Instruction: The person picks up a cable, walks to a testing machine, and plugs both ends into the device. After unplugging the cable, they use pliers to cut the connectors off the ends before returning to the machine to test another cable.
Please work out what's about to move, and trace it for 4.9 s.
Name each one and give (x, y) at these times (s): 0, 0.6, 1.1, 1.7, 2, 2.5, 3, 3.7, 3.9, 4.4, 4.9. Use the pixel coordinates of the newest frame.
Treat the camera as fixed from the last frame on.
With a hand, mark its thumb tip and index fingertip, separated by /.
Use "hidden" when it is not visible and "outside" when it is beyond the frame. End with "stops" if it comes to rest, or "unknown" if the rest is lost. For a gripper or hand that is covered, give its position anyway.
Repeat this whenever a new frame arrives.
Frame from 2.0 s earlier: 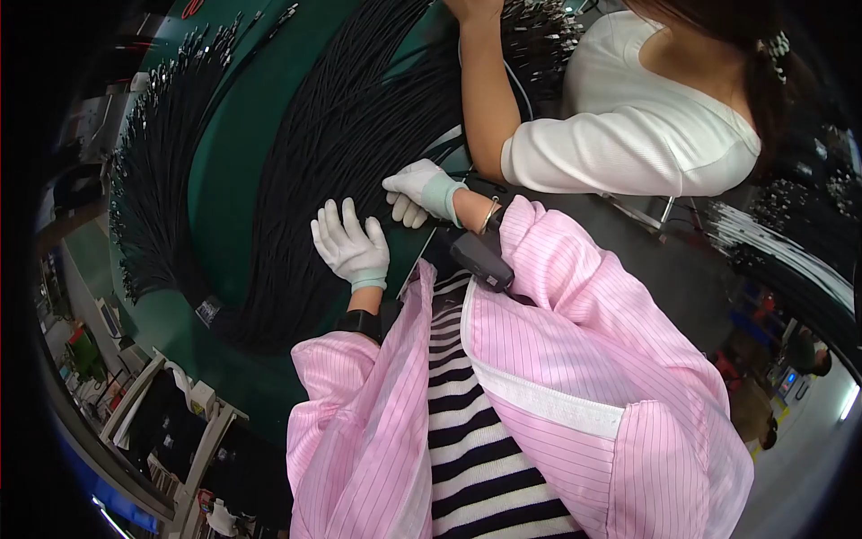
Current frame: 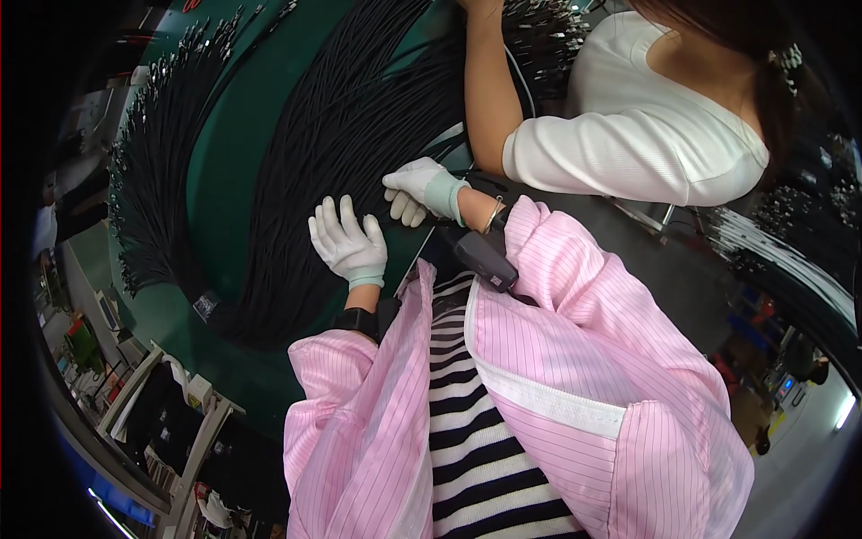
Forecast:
light blue cable with metal connectors: (523, 84) (523, 84) (537, 114) (552, 151) (557, 159) (525, 346) (646, 439) (730, 418) (734, 417) (773, 341) (809, 284)
right hand: (387, 183)/(391, 198) (388, 182)/(392, 197) (388, 181)/(392, 196) (489, 213)/(482, 228) (511, 259)/(500, 267) (557, 364)/(541, 351) (648, 501)/(651, 495) (717, 446)/(717, 440) (729, 438)/(727, 431) (733, 391)/(729, 386) (819, 303)/(819, 299)

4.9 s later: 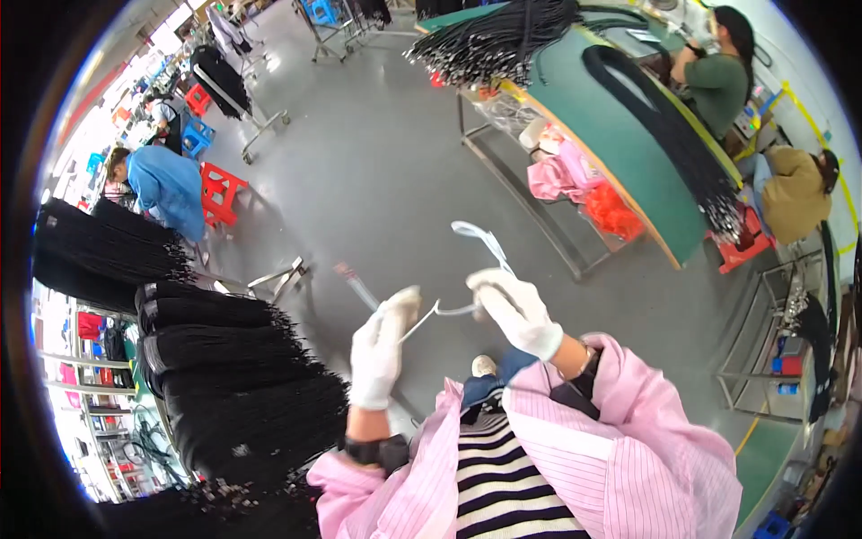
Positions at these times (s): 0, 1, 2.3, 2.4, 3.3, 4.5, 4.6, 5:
light blue cable with metal connectors: (451, 311) (280, 79) (241, 34) (244, 32) (247, 22) outside outside outside
left hand: (392, 306)/(408, 297) (269, 110)/(266, 114) (232, 34)/(234, 36) (230, 32)/(231, 32) (233, 31)/(232, 31) outside/(266, 1) outside outside
right hand: (487, 293)/(476, 290) (291, 56)/(297, 60) (252, 29)/(253, 30) (257, 27)/(258, 28) (267, 19)/(266, 19) outside outside outside

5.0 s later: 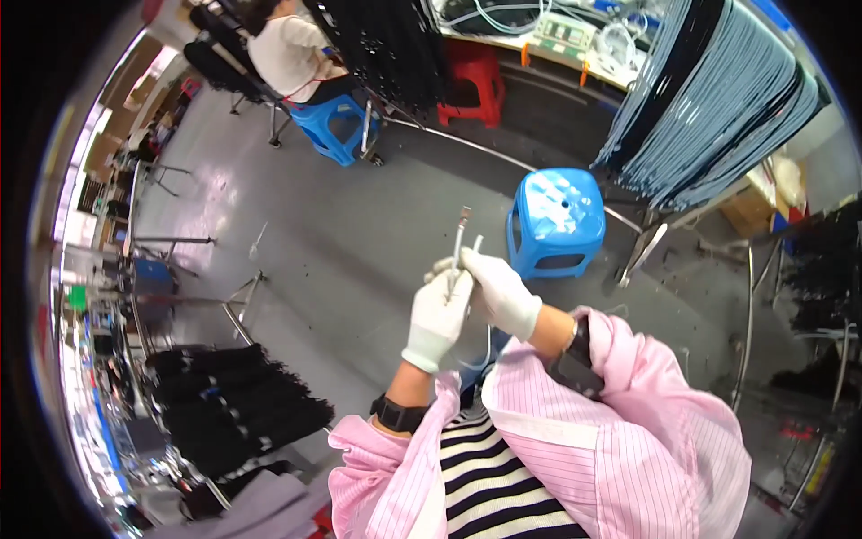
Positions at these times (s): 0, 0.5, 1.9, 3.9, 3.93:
light blue cable with metal connectors: (485, 344) (392, 172) (540, 63) (542, 77) (542, 77)
left hand: (463, 275)/(466, 277) (350, 192)/(354, 205) (548, 52)/(550, 53) (542, 56)/(549, 62) (542, 56)/(549, 62)
right hand: (463, 252)/(440, 266) (493, 105)/(482, 113) (574, 57)/(568, 60) (571, 64)/(561, 65) (571, 64)/(561, 66)

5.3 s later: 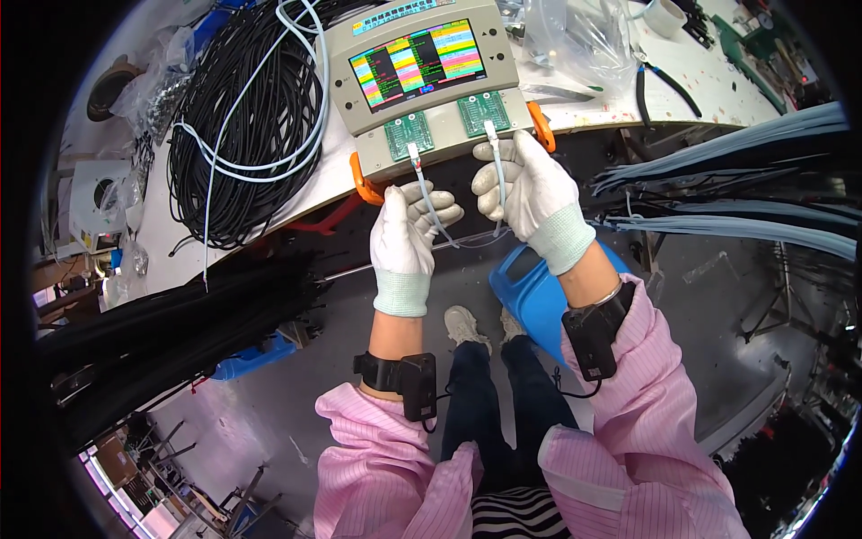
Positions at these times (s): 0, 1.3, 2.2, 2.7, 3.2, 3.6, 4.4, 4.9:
light blue cable with metal connectors: (465, 245) (460, 244) (515, 270) outside outside (766, 529) hidden hidden
left hand: (383, 191)/(425, 186) (382, 181)/(420, 174) (450, 214)/(471, 237) outside/(696, 528) outside (779, 516)/(779, 516) unknown
right hand: (528, 131)/(481, 152) (521, 128)/(479, 154) (586, 231)/(543, 261) (764, 531)/(774, 529) outside (770, 532)/(773, 527) unknown

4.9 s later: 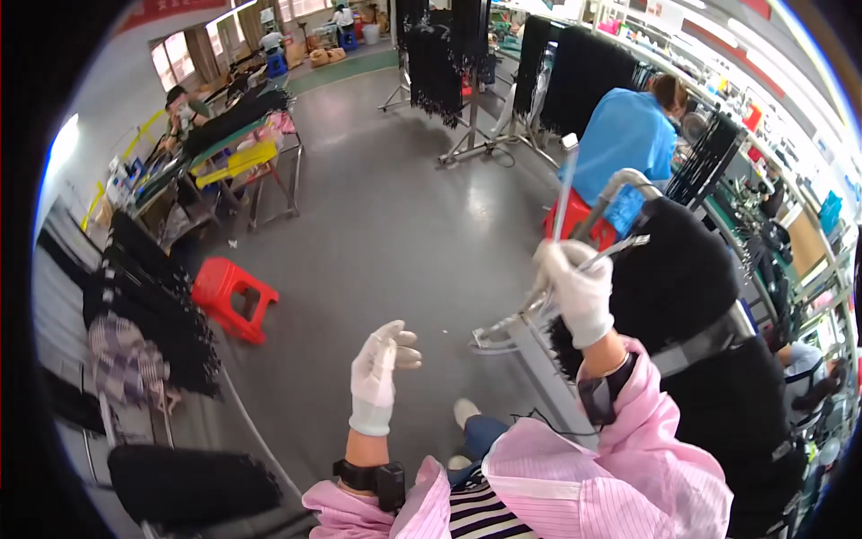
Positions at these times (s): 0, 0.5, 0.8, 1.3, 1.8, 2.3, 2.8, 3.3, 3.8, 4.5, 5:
light blue cable with metal connectors: (560, 222) (401, 118) (351, 100) (373, 61) (346, 55) (326, 40) (356, 36) (383, 30) (408, 28) (447, 25) (452, 34)
left hand: (385, 339)/(398, 326) (322, 328)/(323, 326) (309, 256)/(307, 260) (327, 128)/(329, 130) (335, 78)/(336, 79) (339, 40)/(339, 40) (327, 39)/(331, 39) (359, 25)/(362, 27) (398, 20)/(400, 22) (443, 22)/(442, 24) (464, 30)/(463, 32)
right hand: (545, 247)/(538, 261) (434, 31)/(428, 41) (404, 19)/(403, 25) (392, 21)/(392, 24) (358, 32)/(357, 33) (348, 29)/(346, 30) (386, 25)/(386, 26) (421, 27)/(420, 29) (442, 30)/(442, 32) (444, 33)/(444, 35) (462, 36)/(462, 37)

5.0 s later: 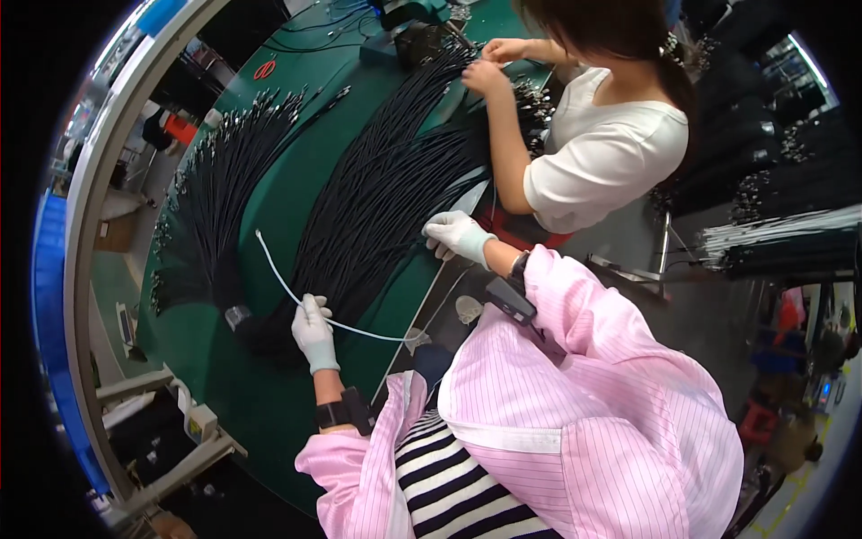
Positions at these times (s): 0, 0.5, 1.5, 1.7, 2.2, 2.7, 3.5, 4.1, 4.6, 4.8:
light blue cable with metal connectors: (384, 338) (397, 338) (387, 327) (387, 326) (386, 326) (403, 314) (371, 311) (359, 312) (351, 303) (356, 304)
left hand: (308, 297)/(324, 304) (309, 273)/(328, 289) (322, 272)/(330, 287) (322, 273)/(333, 290) (326, 278)/(340, 288) (403, 334)/(402, 332) (363, 316)/(340, 304) (352, 316)/(340, 314) (344, 304)/(339, 305) (346, 302)/(341, 304)
right hand: (426, 227)/(424, 235) (419, 200)/(422, 229) (418, 192)/(427, 224) (419, 191)/(428, 223) (417, 193)/(423, 219) (372, 280)/(366, 294) (381, 329)/(390, 338) (377, 333)/(395, 341) (369, 328)/(389, 329) (370, 326)/(389, 327)

